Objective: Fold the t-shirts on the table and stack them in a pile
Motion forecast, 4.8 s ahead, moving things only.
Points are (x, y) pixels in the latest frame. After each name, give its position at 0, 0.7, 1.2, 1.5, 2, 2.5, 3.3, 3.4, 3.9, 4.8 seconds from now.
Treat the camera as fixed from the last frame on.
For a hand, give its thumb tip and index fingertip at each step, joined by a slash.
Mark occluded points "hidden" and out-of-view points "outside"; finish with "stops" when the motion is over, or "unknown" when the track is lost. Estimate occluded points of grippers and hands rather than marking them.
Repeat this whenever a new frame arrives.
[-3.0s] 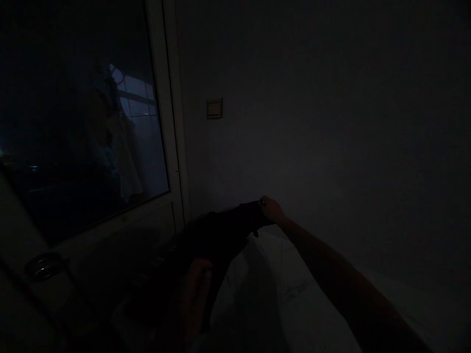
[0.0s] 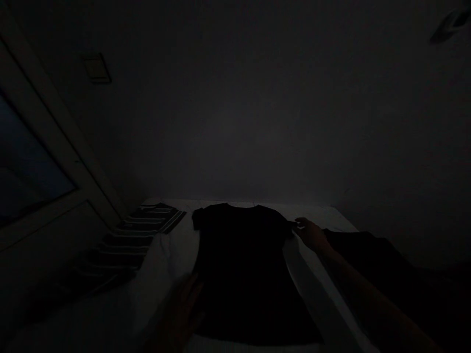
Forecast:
black t-shirt: (241, 270) (240, 266) (242, 269) (245, 277) (241, 260) (241, 260) (238, 249) stops
left hand: (198, 311)/(203, 284) (176, 303)/(179, 299) (168, 312)/(172, 303) (167, 341)/(172, 331) (218, 235)/(224, 230) (225, 222)/(224, 212) (201, 217)/(198, 216) (202, 216)/(201, 215) (200, 212)/(200, 211) (201, 214)/(203, 208)
right hand: (295, 229)/(295, 224) (314, 322)/(308, 319) (334, 351)/(323, 340) outside (254, 235)/(247, 229) (257, 226)/(262, 216) (224, 207)/(224, 207) (218, 209)/(219, 207) (219, 209)/(219, 206) (218, 212)/(213, 209)

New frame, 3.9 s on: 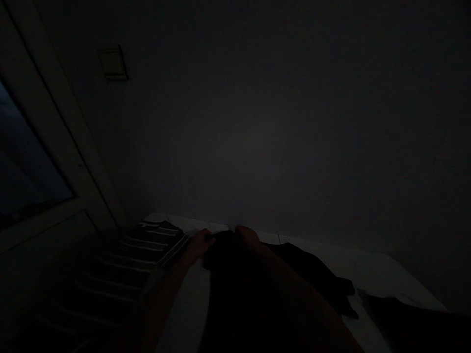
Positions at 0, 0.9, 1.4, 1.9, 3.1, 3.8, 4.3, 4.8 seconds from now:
black t-shirt: (259, 302) (260, 303) (264, 320) (264, 320) (269, 323) (277, 315) (268, 334) outside
left hand: (213, 239)/(212, 238) (213, 244)/(216, 235) (224, 279)/(223, 261) (250, 282)/(248, 261) (293, 281)/(294, 262) (320, 267)/(317, 252) (347, 320)/(324, 301) (341, 293)/(333, 295)
right hand: (235, 238)/(236, 233) (234, 243)/(228, 237) (240, 275)/(238, 253) (283, 267)/(280, 251) (345, 271)/(348, 273) (355, 276)/(354, 265) outside outside

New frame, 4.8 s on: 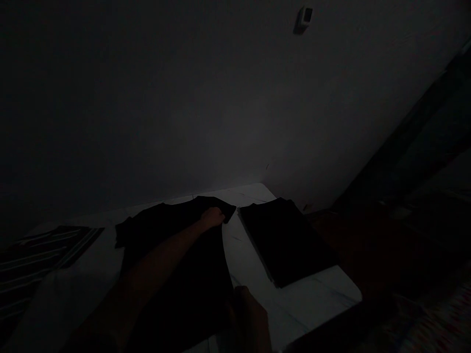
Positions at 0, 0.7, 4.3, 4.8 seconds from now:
black t-shirt: (179, 272) (177, 274) (185, 262) (176, 277)
right hand: (229, 303)/(229, 303) (236, 318)/(223, 298) (114, 239)/(115, 238) (125, 247)/(121, 242)

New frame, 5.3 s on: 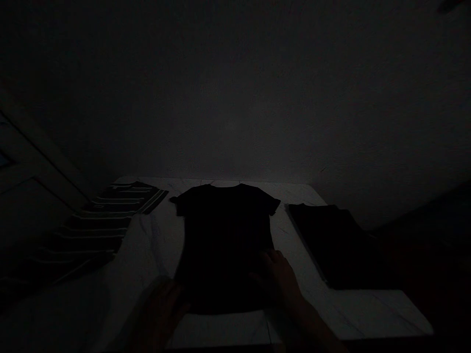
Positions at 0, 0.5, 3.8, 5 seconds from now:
left hand: (184, 300)/(183, 290) (170, 293)/(178, 287) (214, 205)/(212, 195) (204, 258)/(206, 237)
right hand: (255, 272)/(255, 253) (257, 252)/(250, 248) unknown

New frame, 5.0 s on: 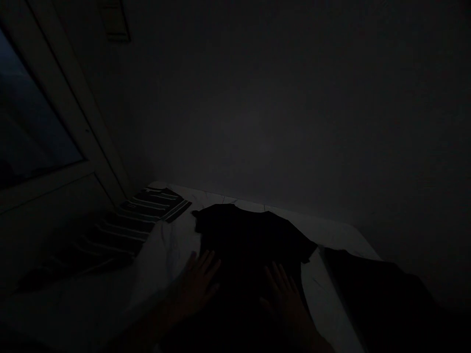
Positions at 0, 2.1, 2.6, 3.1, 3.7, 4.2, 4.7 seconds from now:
black t-shirt: (247, 275) (256, 285) (262, 301) (262, 305) (263, 296) stops
left hand: (218, 287)/(223, 263) outside/(202, 334) outside/(210, 348) outside outside/(217, 350) outside outside
right hand: (262, 293)/(264, 267) (227, 219)/(228, 214) (244, 227)/(245, 224) (249, 229)/(251, 223) outside outside outside

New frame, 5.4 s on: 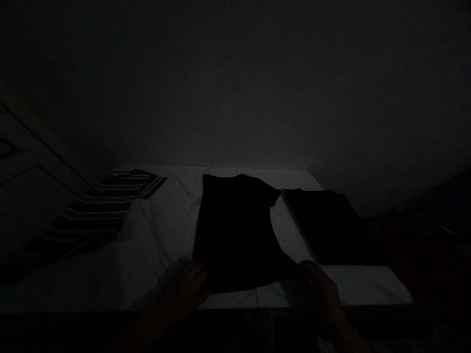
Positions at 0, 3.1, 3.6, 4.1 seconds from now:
black t-shirt: (237, 233) (232, 233) (223, 239) (224, 239)
left hand: (209, 288)/(210, 275) (271, 190)/(269, 188) (231, 176)/(232, 179) (228, 177)/(226, 169)
right hand: (304, 279)/(295, 272) (280, 273)/(272, 267) (268, 275)/(259, 261) (245, 291)/(242, 274)

